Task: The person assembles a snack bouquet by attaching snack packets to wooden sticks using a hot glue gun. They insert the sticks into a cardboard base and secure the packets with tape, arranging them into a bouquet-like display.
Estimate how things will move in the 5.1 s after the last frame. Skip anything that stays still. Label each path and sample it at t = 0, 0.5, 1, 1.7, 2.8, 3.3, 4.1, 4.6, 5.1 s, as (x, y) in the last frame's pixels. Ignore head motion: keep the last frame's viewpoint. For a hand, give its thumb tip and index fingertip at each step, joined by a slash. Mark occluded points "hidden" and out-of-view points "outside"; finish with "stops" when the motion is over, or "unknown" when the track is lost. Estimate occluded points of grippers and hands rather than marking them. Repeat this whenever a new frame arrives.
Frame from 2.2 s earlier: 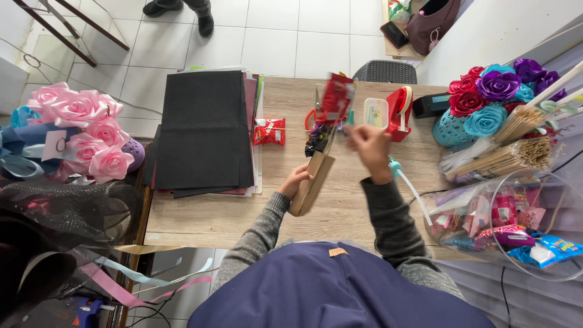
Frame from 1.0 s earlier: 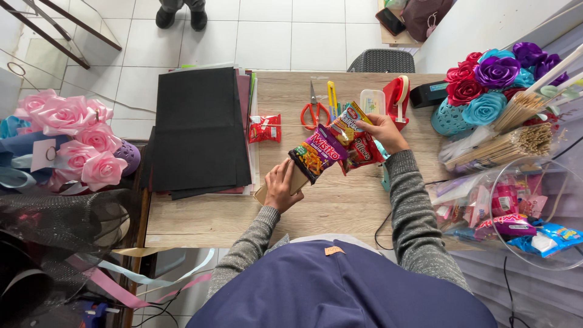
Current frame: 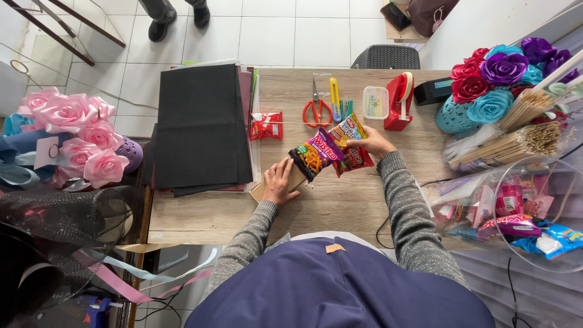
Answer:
snack bouquet with cardboard base: (312, 158) (312, 159) (306, 162) (299, 167) (311, 153) (314, 163) stops
red snack packet on a wooden stick: (267, 126) (267, 126) (267, 126) (256, 122) (420, 114) (390, 115) (391, 113) stops
left hand: (298, 196)/(295, 160) (300, 197)/(297, 160) (301, 196)/(294, 163) (295, 205)/(292, 176) (295, 179)/(295, 156) (318, 193)/(301, 167) (320, 186)/(301, 165) stops
right hand: (340, 147)/(346, 133) (339, 151)/(347, 134) (297, 115)/(304, 99) (260, 137)/(259, 116) (419, 110)/(431, 109) (378, 114)/(391, 113) (374, 114)/(392, 111) (370, 114)/(387, 110) (370, 113)/(387, 109)

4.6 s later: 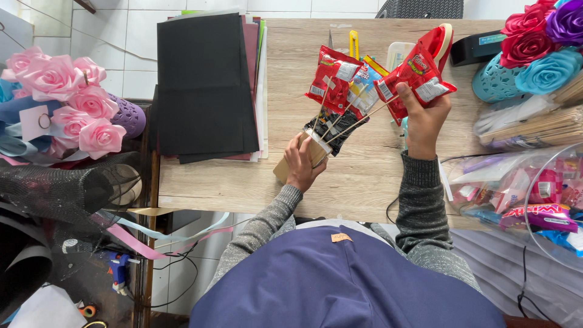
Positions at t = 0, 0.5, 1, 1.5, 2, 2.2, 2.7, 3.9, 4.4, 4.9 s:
red snack packet on a wooden stick: (414, 84) (415, 83) (414, 82) (413, 86) (399, 84) (390, 86) (374, 95) (349, 98) stops
left hand: (329, 162)/(310, 141) (330, 162)/(311, 139) (329, 162)/(310, 139) (330, 160)/(310, 139) (329, 160)/(309, 140) (329, 158)/(307, 140) (330, 158)/(307, 140) (332, 149)/(315, 123) (341, 125)/(315, 93) (338, 127)/(314, 94)
right hand: (393, 87)/(415, 82) (393, 86)/(414, 81) (393, 86)/(415, 78) (395, 89)/(415, 82) (387, 84)/(402, 77) (378, 83)/(393, 78) (363, 94)/(374, 91) (346, 116)/(354, 87) (341, 118)/(336, 87) (341, 117)/(333, 87)

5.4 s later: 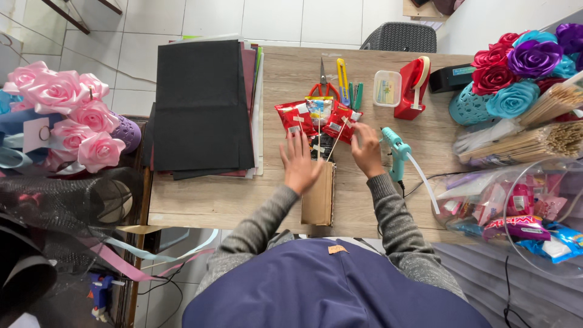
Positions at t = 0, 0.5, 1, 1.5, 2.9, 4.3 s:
teal hot glue gun: (397, 151) (397, 151) (408, 156) (436, 158) hidden (427, 150)
left hand: (324, 162)/(307, 137) (347, 199)/(327, 166) (382, 206)/(384, 172) (371, 199)/(372, 166) (413, 121)/(428, 93) (363, 118)/(365, 114)
right hand: (352, 138)/(349, 123) (351, 150)/(343, 121) (396, 171)/(420, 174) (423, 171)/(437, 170) (417, 104)/(420, 106) (358, 124)/(354, 120)

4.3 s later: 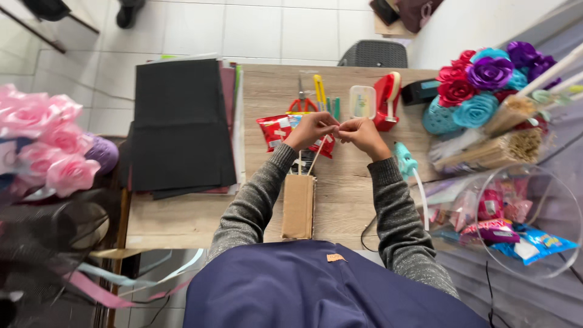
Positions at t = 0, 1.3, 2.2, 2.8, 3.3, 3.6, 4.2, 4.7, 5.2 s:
left hand: (341, 133)/(343, 129) (324, 147)/(311, 120) (316, 133)/(308, 133) (309, 140)/(315, 128) stops
right hand: (337, 139)/(333, 135) (309, 127)/(321, 100) (309, 117)/(325, 98) (318, 109)/(320, 106) (310, 126)/(309, 119) (310, 125)/(310, 115) (310, 123)/(312, 113) (314, 121)/(313, 112) (309, 125)/(308, 115)

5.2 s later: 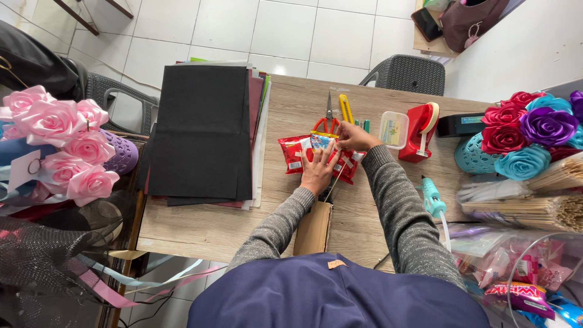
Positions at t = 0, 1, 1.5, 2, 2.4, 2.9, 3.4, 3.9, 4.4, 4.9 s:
left hand: (332, 169)/(343, 153) (332, 167)/(338, 146) (342, 164)/(344, 136) (423, 181)/(435, 153) (413, 179)/(431, 144) (414, 172)/(443, 149) (412, 170)/(438, 154) (416, 169)/(435, 152) (417, 168)/(434, 152) (342, 189)/(340, 162)
right hand: (334, 151)/(334, 140) (333, 152)/(343, 147) (397, 136)/(398, 138) (432, 146)/(430, 144) (429, 144)/(430, 145) (424, 155)/(428, 154) (427, 163)/(422, 161) (426, 153)/(427, 160) (420, 167)/(421, 172) (366, 161)/(374, 139)

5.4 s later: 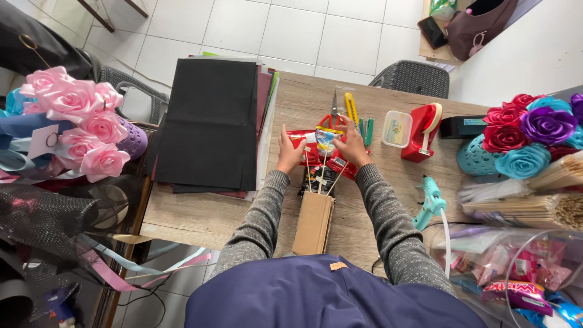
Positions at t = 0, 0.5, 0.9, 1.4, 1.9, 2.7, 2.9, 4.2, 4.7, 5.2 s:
left hand: (312, 140)/(284, 120) (305, 143)/(301, 123) (312, 145)/(314, 136) (313, 146)/(313, 133) (313, 145)/(316, 126) (316, 132)/(312, 120) (317, 132)/(311, 124) (393, 166)/(403, 147) (419, 172)/(433, 146) (416, 168)/(432, 145)
right hand: (330, 145)/(338, 115) (329, 130)/(332, 118) (322, 136)/(320, 129) (314, 141)/(316, 132) (316, 143)/(314, 127) (313, 140)/(315, 126) (312, 139)/(316, 125) (444, 144)/(442, 142) (429, 138)/(431, 140) (425, 154)/(426, 155)

